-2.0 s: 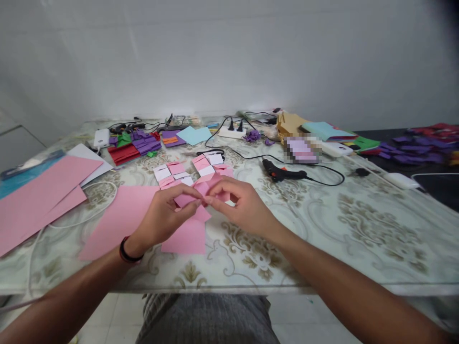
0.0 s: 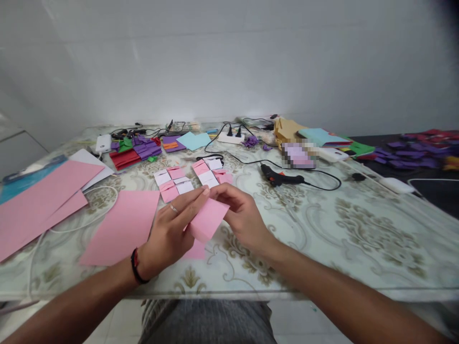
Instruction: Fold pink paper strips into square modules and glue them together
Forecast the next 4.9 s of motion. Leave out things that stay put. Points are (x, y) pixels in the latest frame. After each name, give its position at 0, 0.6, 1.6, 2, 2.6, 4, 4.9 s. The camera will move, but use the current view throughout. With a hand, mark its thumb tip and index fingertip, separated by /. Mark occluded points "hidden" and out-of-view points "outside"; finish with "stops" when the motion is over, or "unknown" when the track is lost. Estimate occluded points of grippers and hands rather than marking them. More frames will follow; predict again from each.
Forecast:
folded pink paper strip: (207, 218) (200, 210) (199, 206) (197, 207) (201, 209) (198, 218) (197, 223)
left hand: (186, 215)/(215, 192) (201, 207)/(203, 191) (199, 206)/(202, 196) (193, 208)/(197, 194) (198, 202)/(197, 205) (198, 202)/(201, 206) (202, 209)/(203, 211)
right hand: (205, 206)/(208, 200) (208, 204)/(205, 198) (210, 204)/(204, 197) (217, 211)/(202, 205) (203, 199)/(210, 204) (205, 202)/(206, 206) (204, 209)/(205, 210)

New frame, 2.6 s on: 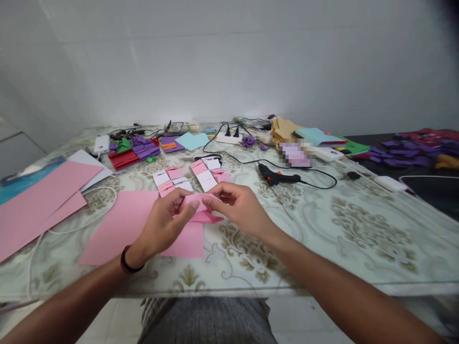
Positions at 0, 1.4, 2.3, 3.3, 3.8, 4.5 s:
folded pink paper strip: (199, 208) (196, 217) (195, 222) (197, 221) (199, 223) (203, 222)
left hand: (196, 201)/(195, 205) (197, 201)/(199, 205) (200, 208)/(201, 210) (199, 207)/(200, 210) (194, 211)/(196, 212) (198, 212)/(198, 214)
right hand: (201, 198)/(208, 203) (203, 201)/(204, 205) (202, 208)/(203, 210) (203, 209)/(205, 211) (206, 208)/(207, 212) (202, 212)/(202, 216)

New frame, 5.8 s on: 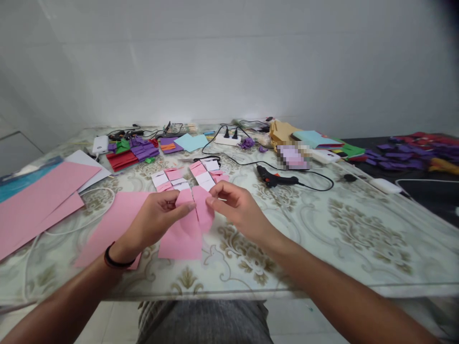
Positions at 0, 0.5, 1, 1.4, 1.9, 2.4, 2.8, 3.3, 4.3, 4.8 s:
left hand: (196, 203)/(189, 216) (195, 204)/(181, 217) (195, 206)/(187, 219) (195, 204)/(180, 217) (200, 210)/(192, 219) (199, 207)/(188, 220) (200, 208)/(190, 222) (198, 207)/(183, 227) (202, 210)/(191, 223) (200, 214)/(193, 199)
right hand: (205, 199)/(213, 203) (202, 205)/(196, 203) (201, 206)/(200, 204) (199, 204)/(199, 204) (200, 205)/(194, 204) (200, 205)/(195, 203) (199, 205)/(202, 212) (203, 205)/(206, 211) (202, 207)/(207, 211) (202, 200)/(211, 202)

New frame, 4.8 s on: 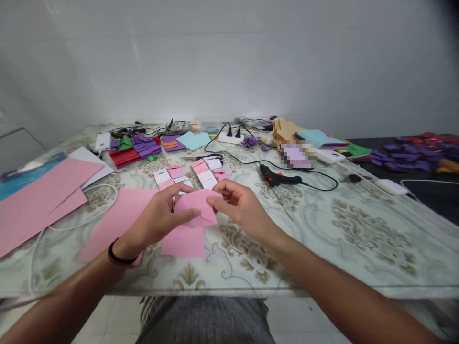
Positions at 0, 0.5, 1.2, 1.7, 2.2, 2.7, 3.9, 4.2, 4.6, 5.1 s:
folded pink paper strip: (196, 208) (191, 195) (190, 188) (191, 194) (191, 197) (189, 199) (191, 195) (191, 196) (196, 206) (194, 212)
left hand: (203, 212)/(196, 197) (187, 189)/(183, 185) (197, 199)/(181, 158) (197, 204)/(197, 183) (202, 206)/(193, 191) (202, 205)/(191, 190) (202, 209)/(194, 195) (201, 212)/(193, 196) (203, 209)/(196, 208) (198, 208)/(187, 219)
right hand: (205, 198)/(214, 200) (206, 226)/(186, 211) (202, 213)/(198, 212) (200, 205)/(203, 208) (200, 207)/(204, 193) (198, 207)/(211, 215) (200, 211)/(207, 217) (205, 213)/(212, 216) (208, 196)/(210, 194) (207, 206)/(205, 206)

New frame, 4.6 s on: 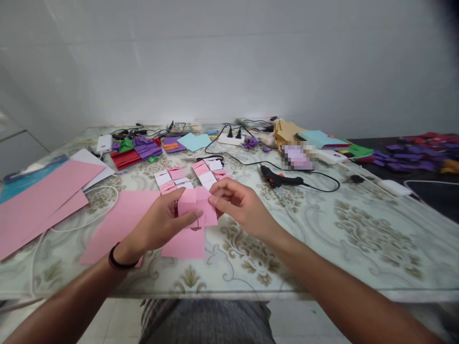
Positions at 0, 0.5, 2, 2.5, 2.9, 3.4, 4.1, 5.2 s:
folded pink paper strip: (196, 207) (195, 214) (193, 214) (193, 215) (194, 212) (196, 201) (193, 218) (198, 199)
left hand: (204, 211)/(196, 209) (199, 210)/(188, 221) (201, 208)/(196, 211) (199, 206)/(182, 218) (200, 204)/(190, 214) (204, 210)/(200, 208) (199, 219)/(198, 194) (202, 209)/(195, 176)
right hand: (209, 198)/(211, 196) (208, 207)/(206, 208) (210, 212)/(211, 213) (204, 219)/(205, 220) (200, 210)/(208, 216) (205, 201)/(209, 208) (212, 215)/(200, 216) (209, 196)/(208, 196)

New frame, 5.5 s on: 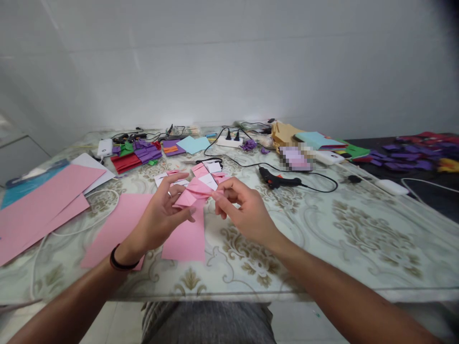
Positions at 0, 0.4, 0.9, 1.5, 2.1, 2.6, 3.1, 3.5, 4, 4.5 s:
folded pink paper strip: (194, 193) (195, 191) (188, 200) (192, 210) (197, 201) (202, 211) (198, 209) (205, 213) (202, 217) (199, 216)
left hand: (199, 207)/(189, 176) (201, 210)/(186, 174) (190, 202)/(186, 175) (190, 213)/(192, 198) (185, 200)/(188, 201) (193, 210)/(188, 209) (193, 207)/(197, 200) (201, 212)/(198, 220) (198, 214)/(195, 213) (190, 203)/(201, 206)
right hand: (211, 193)/(216, 198) (206, 205)/(210, 208) (207, 211)/(208, 214) (210, 206)/(198, 205) (213, 198)/(208, 199) (212, 203)/(205, 202) (209, 200)/(199, 200) (214, 203)/(210, 206) (195, 224)/(196, 200) (210, 208)/(196, 199)

